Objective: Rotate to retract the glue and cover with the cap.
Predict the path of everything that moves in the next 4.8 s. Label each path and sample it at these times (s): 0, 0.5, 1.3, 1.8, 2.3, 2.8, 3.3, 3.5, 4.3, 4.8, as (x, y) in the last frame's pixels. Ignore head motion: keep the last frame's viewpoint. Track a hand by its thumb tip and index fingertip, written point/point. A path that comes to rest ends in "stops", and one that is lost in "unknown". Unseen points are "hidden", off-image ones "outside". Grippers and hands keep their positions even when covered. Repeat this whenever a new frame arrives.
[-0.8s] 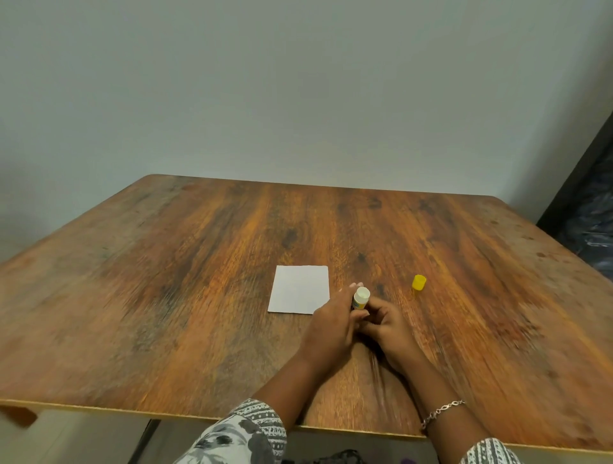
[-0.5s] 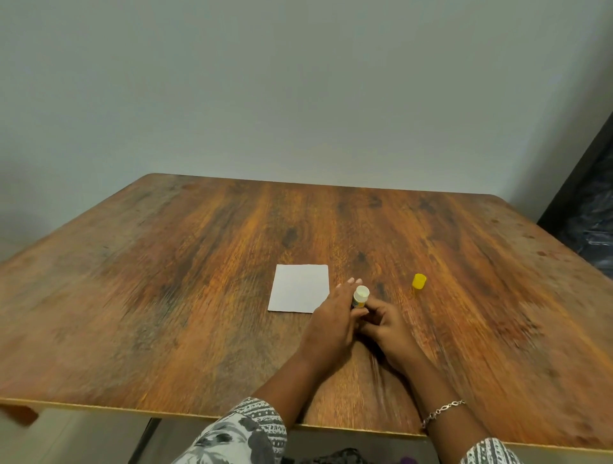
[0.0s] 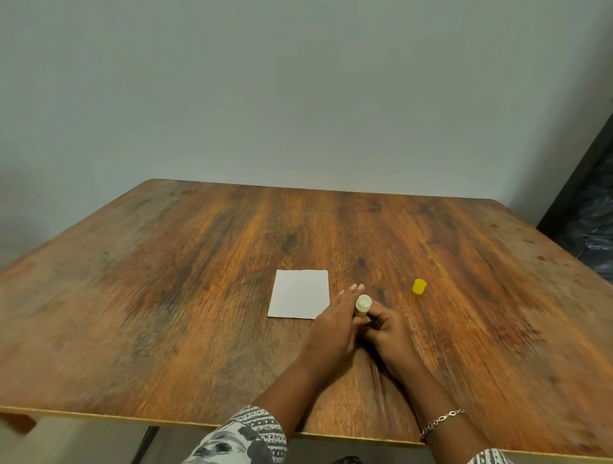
yellow glue cap: (419, 286) (419, 286) (419, 286) (405, 285) (392, 284) (374, 296) stops
left hand: (362, 312)/(363, 280) (365, 314)/(365, 282) (358, 308)/(361, 292) (360, 306)/(363, 295) (364, 303)/(364, 293) (370, 307)/(365, 290) (375, 310)/(369, 294) (376, 309)/(368, 293) (369, 308)/(365, 294) (365, 306)/(362, 291)
right hand: (352, 326)/(341, 307) (353, 328)/(343, 305) (399, 300)/(390, 294) (419, 291)/(414, 292) (385, 290)/(396, 283) (370, 303)/(369, 287) (367, 303)/(364, 298) (364, 303)/(363, 296) (363, 297)/(372, 300) (362, 298)/(365, 294)

